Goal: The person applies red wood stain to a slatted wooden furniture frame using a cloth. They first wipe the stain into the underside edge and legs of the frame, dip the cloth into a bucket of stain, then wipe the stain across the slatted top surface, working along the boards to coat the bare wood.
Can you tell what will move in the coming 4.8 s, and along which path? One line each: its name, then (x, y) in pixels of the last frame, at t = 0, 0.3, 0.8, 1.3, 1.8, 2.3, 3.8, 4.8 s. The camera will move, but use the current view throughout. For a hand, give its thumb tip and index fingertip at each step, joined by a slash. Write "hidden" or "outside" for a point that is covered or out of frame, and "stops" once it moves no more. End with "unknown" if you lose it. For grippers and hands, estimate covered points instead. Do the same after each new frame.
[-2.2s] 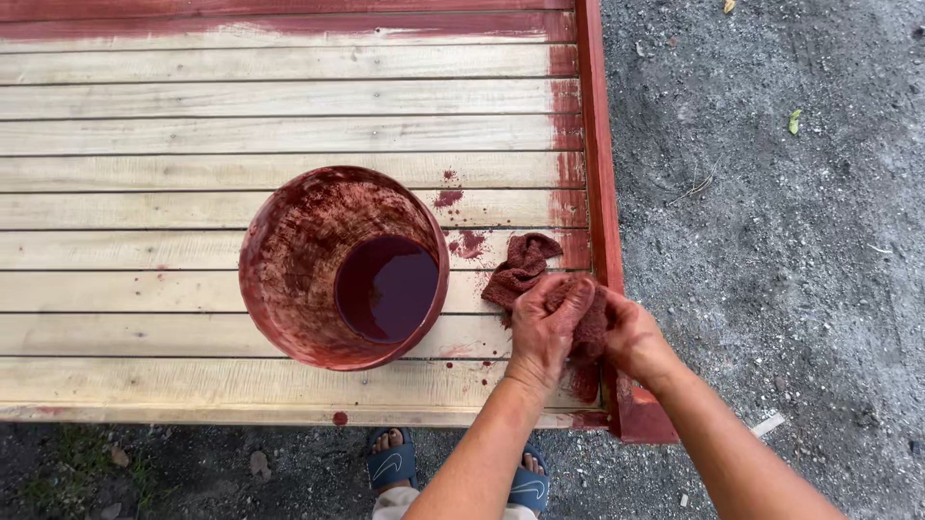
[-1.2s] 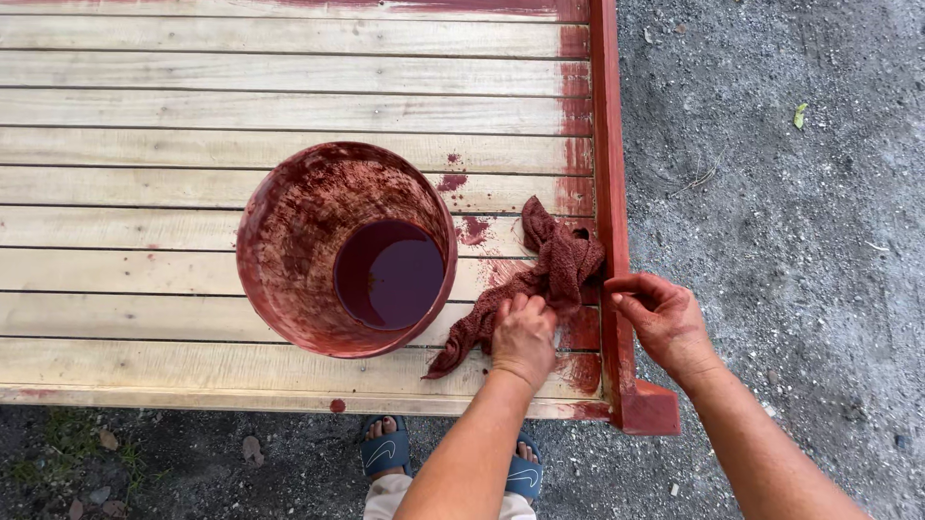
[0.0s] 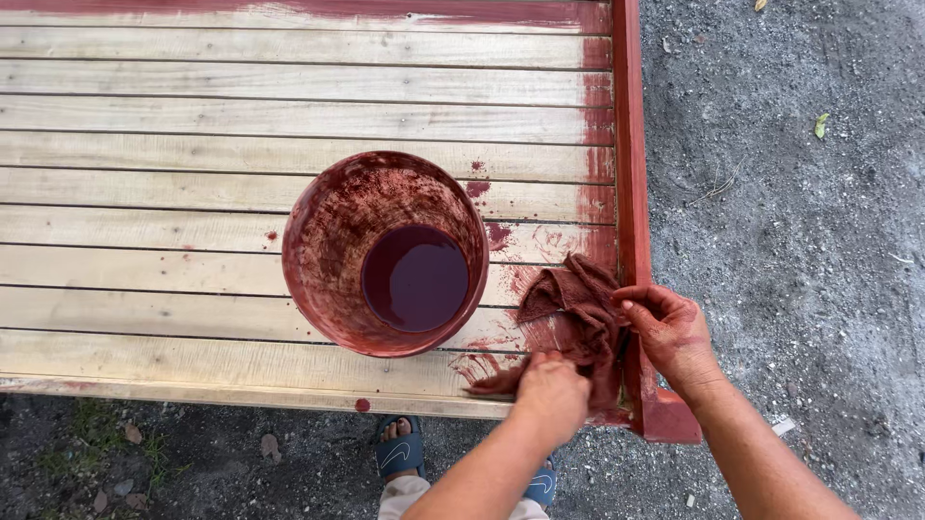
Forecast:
red-stained cloth: (572, 329) (568, 337) (575, 343) (572, 338) (573, 340) (574, 342) (377, 348) (283, 272)
plastic stain bucket: (384, 254) (384, 254) (384, 254) (384, 254) (384, 254) (384, 254) (411, 250) (354, 207)
left hand: (579, 399)/(578, 398) (601, 430)/(598, 415) (617, 451)/(619, 447) (623, 413)/(623, 409) (630, 435)/(626, 432) (623, 420)/(625, 413) (393, 361)/(388, 321) (385, 208)/(416, 210)
right hand: (624, 304)/(614, 298) (623, 314)/(613, 306) (610, 323)/(603, 311) (609, 325)/(601, 316) (606, 320)/(600, 311) (604, 300)/(585, 275) (510, 350)/(486, 337) (488, 296)/(470, 291)

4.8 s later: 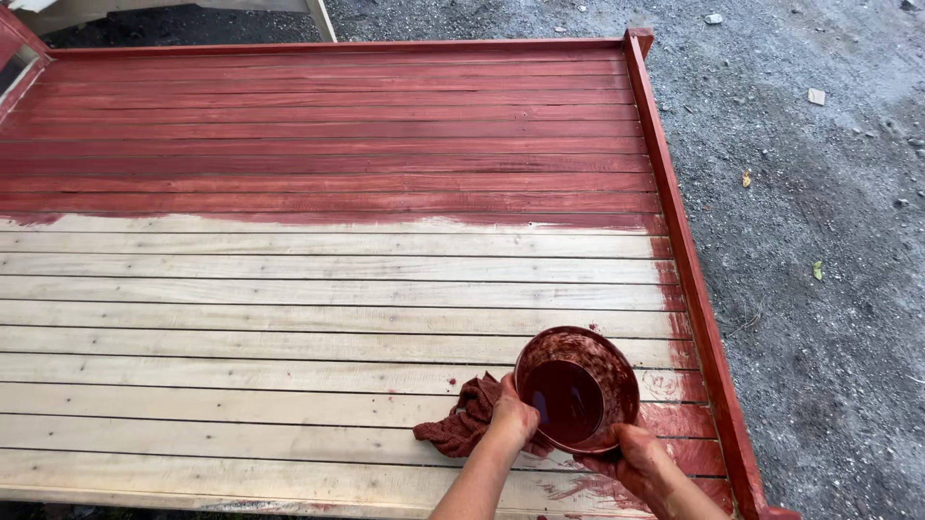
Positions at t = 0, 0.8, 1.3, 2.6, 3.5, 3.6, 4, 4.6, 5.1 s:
red-stained cloth: (465, 419) (465, 419) (465, 419) (465, 419) (465, 419) (465, 419) (465, 419) (483, 426) (478, 423)
plastic stain bucket: (575, 390) (573, 355) (578, 352) (578, 325) (565, 348) (563, 345) (561, 349) (559, 324) (572, 329)
left hand: (517, 361)/(532, 359) (500, 333)/(513, 321) (508, 343)/(514, 319) (507, 309)/(512, 295) (496, 335)/(510, 325) (510, 344)/(509, 332) (519, 357)/(504, 335) (504, 405)/(501, 366) (489, 471)/(492, 452)
right hand: (605, 431)/(586, 426) (594, 402)/(576, 393) (599, 394)/(585, 382) (604, 372)/(608, 333) (594, 387)/(598, 360) (591, 385)/(592, 358) (589, 394)/(591, 363) (591, 376)/(593, 349) (599, 384)/(587, 381)

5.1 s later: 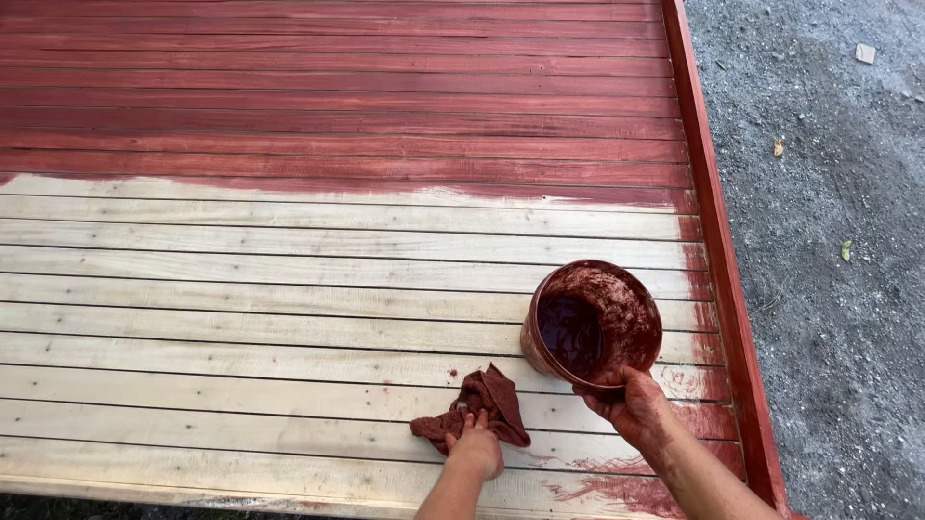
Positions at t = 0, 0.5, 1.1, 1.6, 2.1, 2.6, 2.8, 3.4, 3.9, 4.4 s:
red-stained cloth: (480, 409) (486, 395) (589, 358) (654, 277) (570, 327) (608, 307) (646, 280) (602, 305) (623, 329) (635, 275)
left hand: (490, 458)/(493, 436) (501, 397)/(492, 392) (687, 252)/(719, 205) (633, 226)/(641, 177) (541, 305)/(563, 285) (583, 363)/(560, 275) (620, 356)/(581, 268) (581, 300)/(589, 272) (623, 321)/(640, 303) (584, 338)/(613, 332)
right hand: (611, 375)/(598, 370) (588, 344)/(574, 368) (613, 298)/(559, 304) (699, 253)/(685, 235) (586, 323)/(585, 309) (622, 284)/(620, 276) (697, 253)/(690, 240) (629, 290)/(619, 285) (600, 255)/(583, 281) (654, 280)/(643, 229)

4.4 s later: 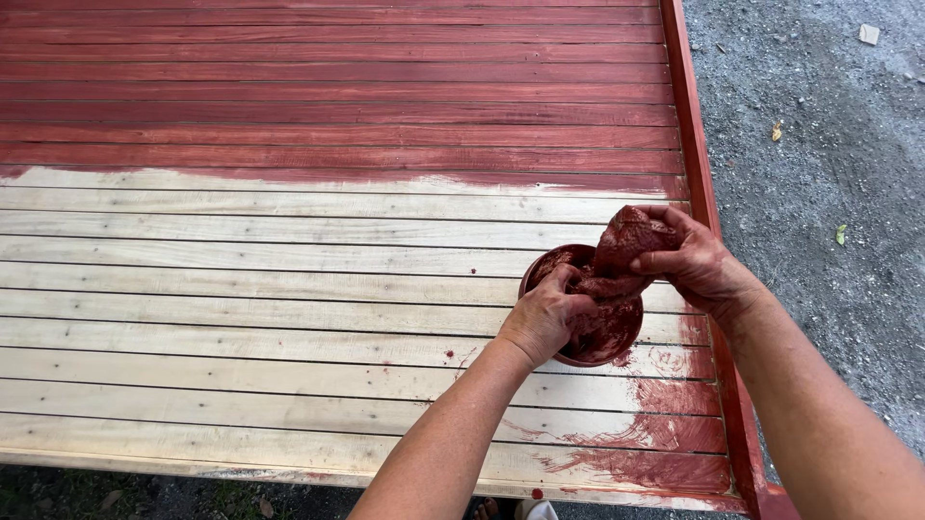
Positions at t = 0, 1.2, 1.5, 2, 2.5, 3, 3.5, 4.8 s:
red-stained cloth: (619, 260) (612, 290) (576, 290) (594, 294) (589, 306) (584, 310) (590, 296) (599, 273)
left hand: (573, 321)/(600, 314) (575, 295)/(552, 269) (575, 296)/(560, 264) (581, 323)/(607, 248) (565, 306)/(572, 285) (559, 330)/(558, 301) (581, 265)/(574, 240) (552, 284)/(569, 298)
right hand: (637, 265)/(628, 215) (647, 271)/(651, 254) (580, 338)/(590, 269) (588, 281)/(567, 270) (566, 339)/(566, 301) (569, 337)/(570, 314) (581, 309)/(593, 284) (577, 281)/(588, 268)

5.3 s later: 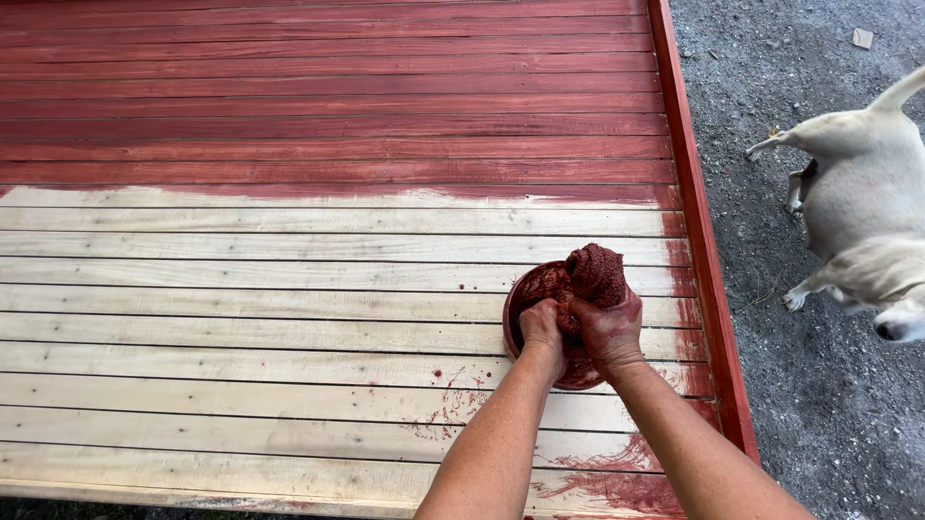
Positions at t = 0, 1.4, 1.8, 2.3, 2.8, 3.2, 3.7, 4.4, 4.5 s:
red-stained cloth: (588, 286) (608, 280) (592, 282) (585, 281) (603, 281) (603, 286) (563, 298) (576, 335) (584, 348)
plastic stain bucket: (564, 325) (564, 325) (564, 325) (564, 325) (564, 325) (564, 325) (564, 325) (585, 373) (587, 385)
left hand: (550, 294)/(566, 305) (552, 281)/(559, 282) (549, 288)/(564, 294) (550, 297)/(562, 302) (555, 305)/(569, 308) (558, 295)/(562, 291) (554, 272)/(553, 277) (600, 364)/(561, 317) (603, 377)/(563, 326)
right hand: (571, 301)/(575, 285) (579, 292)/(588, 268) (573, 301)/(577, 283) (572, 303)/(571, 286) (595, 299)/(592, 266) (603, 294)/(597, 267) (590, 326)/(576, 305) (588, 427)/(587, 431) (589, 440)/(588, 445)

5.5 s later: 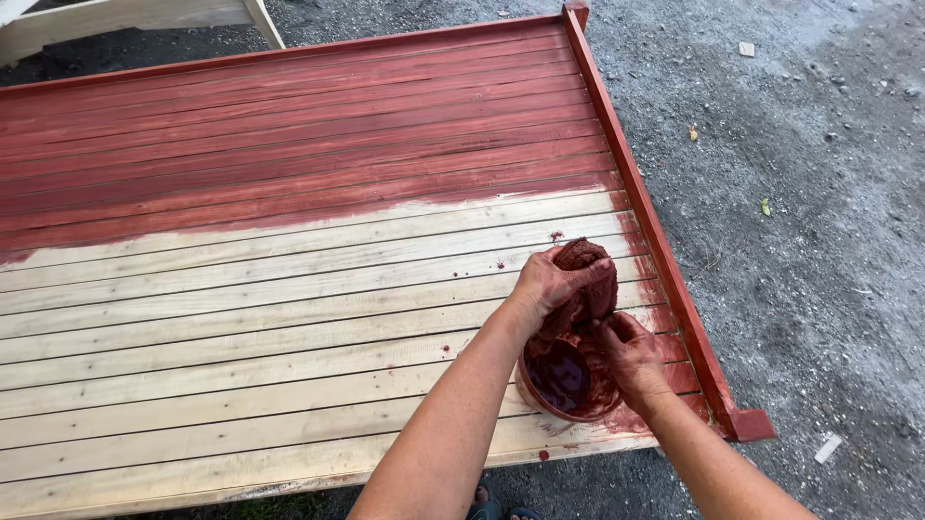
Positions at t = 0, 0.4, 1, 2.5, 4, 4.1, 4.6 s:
red-stained cloth: (581, 283) (547, 250) (475, 249) (445, 241) (496, 239) (523, 236) (407, 247)
left hand: (605, 271)/(589, 259) (564, 265)/(551, 232) (468, 243)/(465, 242) (431, 206)/(433, 218) (519, 257)/(515, 228) (540, 258)/(544, 230) (402, 268)/(416, 242)
right hand: (597, 324)/(590, 326) (588, 238)/(556, 244) (504, 239)/(499, 244) (462, 223)/(465, 240) (537, 308)/(573, 307) stops

